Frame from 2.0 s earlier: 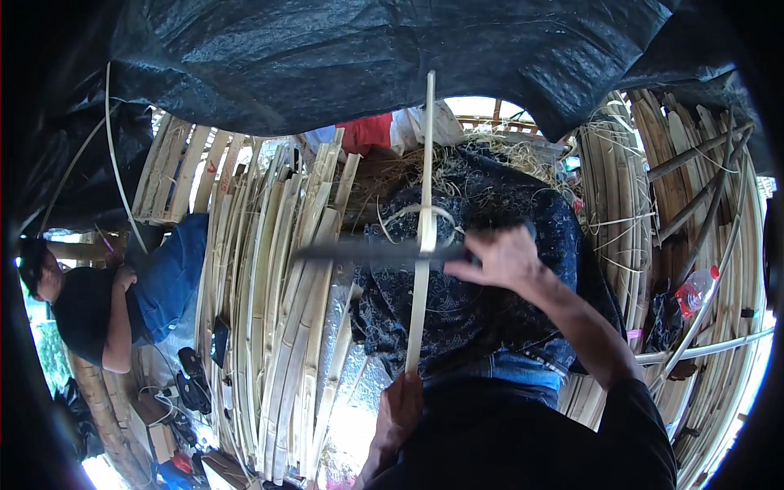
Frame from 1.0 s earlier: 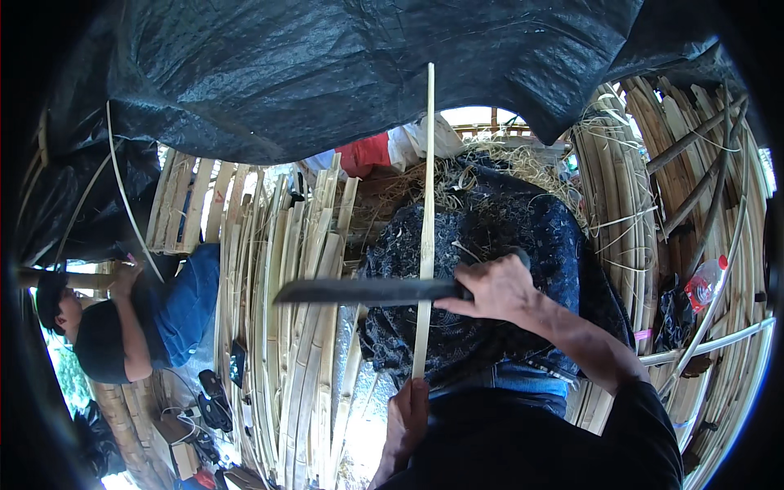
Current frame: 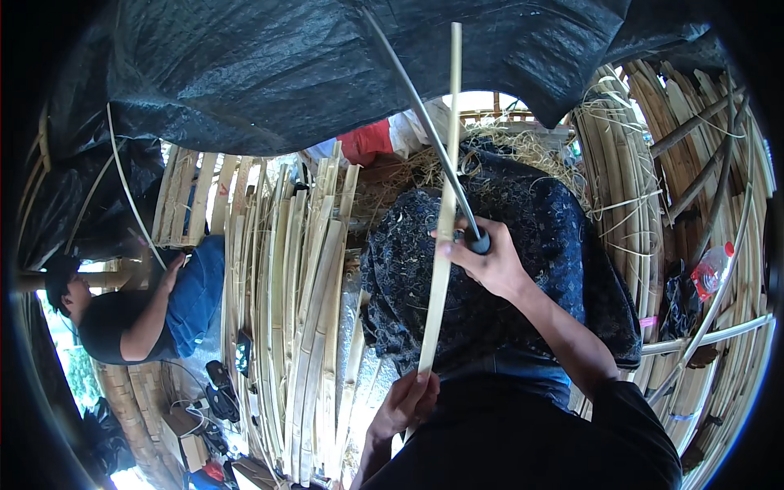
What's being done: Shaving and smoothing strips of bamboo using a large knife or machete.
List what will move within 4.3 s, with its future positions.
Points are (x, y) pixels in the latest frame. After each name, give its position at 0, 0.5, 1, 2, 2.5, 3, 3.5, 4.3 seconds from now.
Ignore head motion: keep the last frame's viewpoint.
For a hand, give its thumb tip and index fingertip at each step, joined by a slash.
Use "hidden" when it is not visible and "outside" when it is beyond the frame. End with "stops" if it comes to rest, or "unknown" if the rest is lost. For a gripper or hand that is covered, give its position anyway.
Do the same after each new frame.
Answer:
large machete with dark handle: (431, 132) (385, 197) (383, 291) (391, 252) (417, 183) (392, 292) (402, 195) (378, 306)
long thin bamboo strip: (443, 251) (431, 262) (426, 260) (439, 259) (410, 282) (422, 273) (416, 288) (421, 286)
left hand: (423, 376)/(434, 381) (428, 297)/(444, 311) (428, 302)/(436, 319) (435, 303)/(442, 318) (407, 331)/(418, 345) (421, 323)/(427, 337) (416, 345)/(428, 361) (419, 347)/(428, 362)
right hand: (441, 249)/(444, 244) (434, 267)/(448, 256) (439, 300)/(474, 271) (444, 287)/(475, 267) (464, 229)/(488, 223) (445, 305)/(473, 282) (468, 243)/(484, 236) (431, 310)/(458, 287)

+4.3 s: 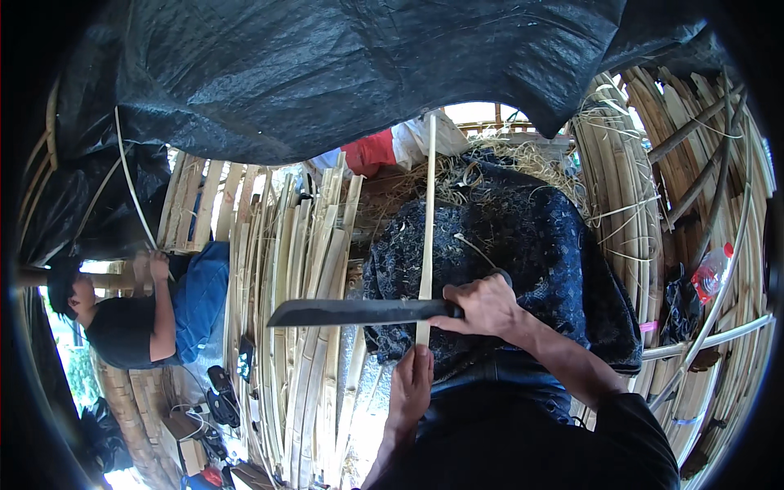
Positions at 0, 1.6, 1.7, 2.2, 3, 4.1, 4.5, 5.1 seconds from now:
large machete with dark handle: (382, 311) (422, 183) (453, 135) (466, 126) (377, 218) (384, 210) (373, 313) (435, 182)
long thin bamboo strip: (425, 292) (385, 333) (389, 323) (400, 309) (424, 356) (454, 313) (457, 373) (465, 314)
left hand: (423, 351)/(431, 367) (378, 403)/(387, 423) (373, 409)/(383, 428) (380, 402)/(391, 416) (443, 302)/(458, 312) (447, 317)/(469, 332) (463, 341)/(458, 363) (466, 322)/(474, 331)
right hand: (435, 315)/(461, 294) (461, 233)/(480, 221) (478, 190)/(499, 192) (479, 193)/(473, 212) (444, 282)/(460, 262) (471, 287)/(484, 263) (465, 330)/(504, 288) (507, 274)/(504, 265)

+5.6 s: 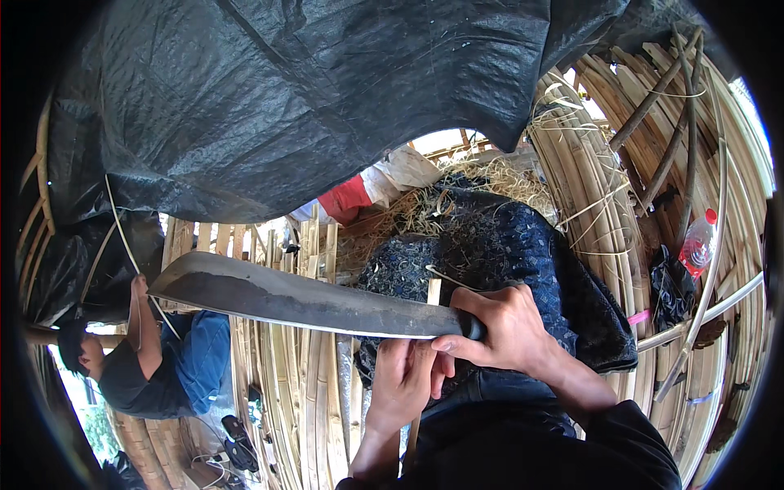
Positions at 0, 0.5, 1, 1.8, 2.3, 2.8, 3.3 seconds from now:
large machete with dark handle: (337, 309) (339, 313) (383, 242) (447, 143) (498, 155) (527, 133) (482, 99)
long thin bamboo strip: (416, 416) (422, 373) (419, 379) (459, 339) (461, 345) (459, 352) (436, 348)
left hand: (432, 335)/(446, 342) (440, 344)/(440, 336) (440, 330)/(442, 335) (463, 345)/(477, 357) (462, 349)/(479, 363) (386, 423)/(411, 413) (411, 445)/(411, 441)
right hand: (431, 351)/(462, 316) (429, 344)/(472, 308) (464, 255)/(494, 234) (465, 312)/(459, 300) (477, 319)/(469, 307) (500, 228)/(496, 229) (482, 141)/(470, 142)

